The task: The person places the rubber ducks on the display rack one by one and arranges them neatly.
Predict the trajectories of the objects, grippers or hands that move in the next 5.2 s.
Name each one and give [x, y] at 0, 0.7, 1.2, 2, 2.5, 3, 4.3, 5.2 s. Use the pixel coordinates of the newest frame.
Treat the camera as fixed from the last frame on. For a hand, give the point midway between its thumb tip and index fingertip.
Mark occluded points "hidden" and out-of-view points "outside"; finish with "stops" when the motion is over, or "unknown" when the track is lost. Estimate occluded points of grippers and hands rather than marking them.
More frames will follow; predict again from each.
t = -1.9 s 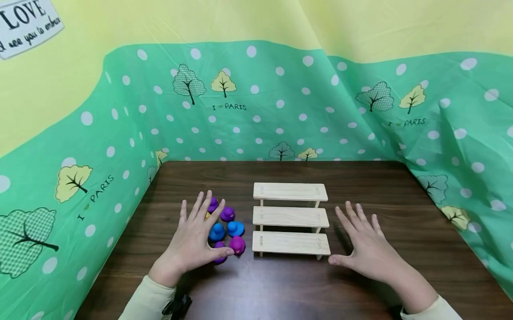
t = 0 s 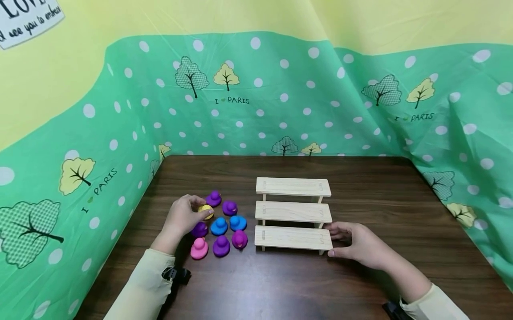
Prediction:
yellow rubber duck: [206, 212] [207, 211] [204, 207] [212, 190] [222, 187] [236, 184] [271, 179] [294, 181]
left hand: [215, 209] [213, 210] [210, 205] [218, 191] [230, 185] [243, 183] [280, 178] [305, 178]

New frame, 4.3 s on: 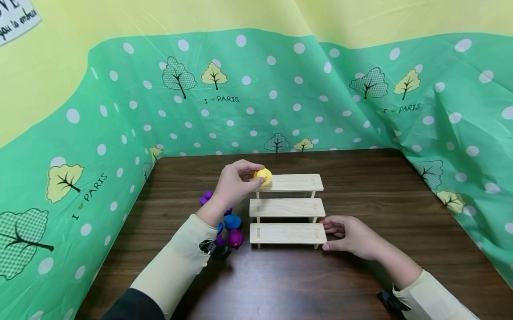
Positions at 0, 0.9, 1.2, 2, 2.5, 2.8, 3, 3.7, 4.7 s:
yellow rubber duck: [263, 177] [285, 177] [296, 177] [308, 179] stops
left hand: [272, 175] [296, 174] [307, 173] [320, 176] [320, 175] [319, 174] [315, 173] [272, 168] [217, 188]

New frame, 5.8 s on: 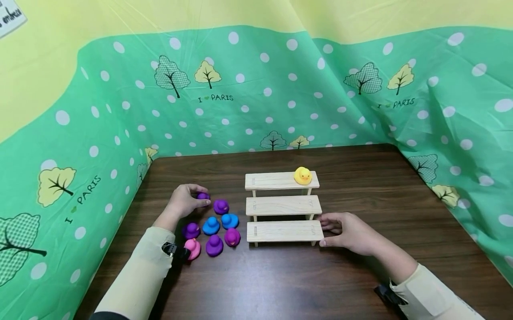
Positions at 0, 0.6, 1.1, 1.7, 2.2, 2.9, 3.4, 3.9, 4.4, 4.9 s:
purple rubber duck: [204, 197] [205, 196] [205, 192] [213, 184] [221, 181] [238, 176] [252, 175] [264, 175] [274, 176] [277, 177]
left hand: [214, 198] [214, 196] [215, 191] [223, 182] [230, 178] [246, 173] [261, 173] [274, 173] [286, 174] [290, 176]

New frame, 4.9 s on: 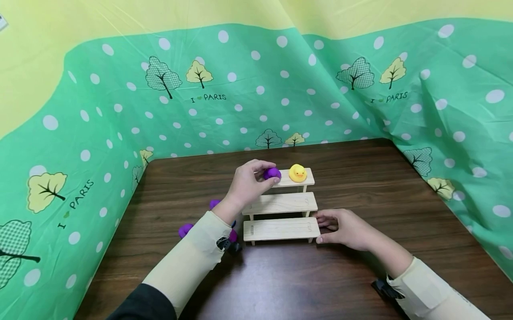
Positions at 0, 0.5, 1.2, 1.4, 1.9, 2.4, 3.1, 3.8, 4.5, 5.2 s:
left hand: [284, 174] [285, 175] [271, 170] [261, 169] [239, 175] [225, 193] [227, 205] [227, 206] [226, 205] [224, 195]

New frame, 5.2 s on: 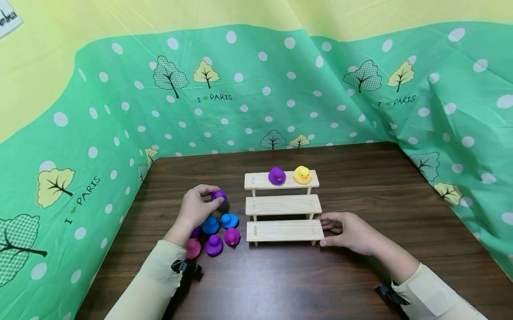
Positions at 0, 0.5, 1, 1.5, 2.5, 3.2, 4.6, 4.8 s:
purple rubber duck: [219, 196] [218, 189] [225, 183] [234, 178] [248, 176] [255, 176] stops
left hand: [228, 195] [227, 188] [234, 180] [243, 175] [257, 173] [265, 172] stops

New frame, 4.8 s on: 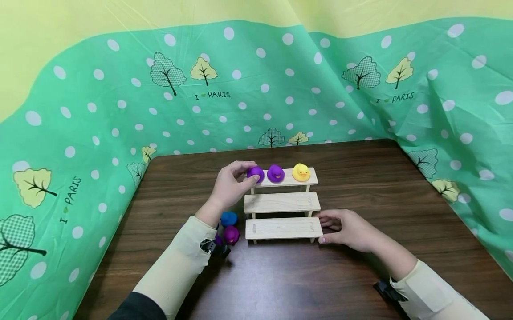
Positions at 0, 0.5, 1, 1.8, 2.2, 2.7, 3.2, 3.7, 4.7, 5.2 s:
purple rubber duck: [191, 230] [191, 230] [191, 230] [191, 230] [191, 230] [191, 228] [193, 223] [193, 220] [195, 211] [209, 206]
left hand: [265, 171] [261, 170] [244, 177] [215, 200] [202, 211] [200, 226] [199, 221] [203, 222] [203, 209] [217, 206]

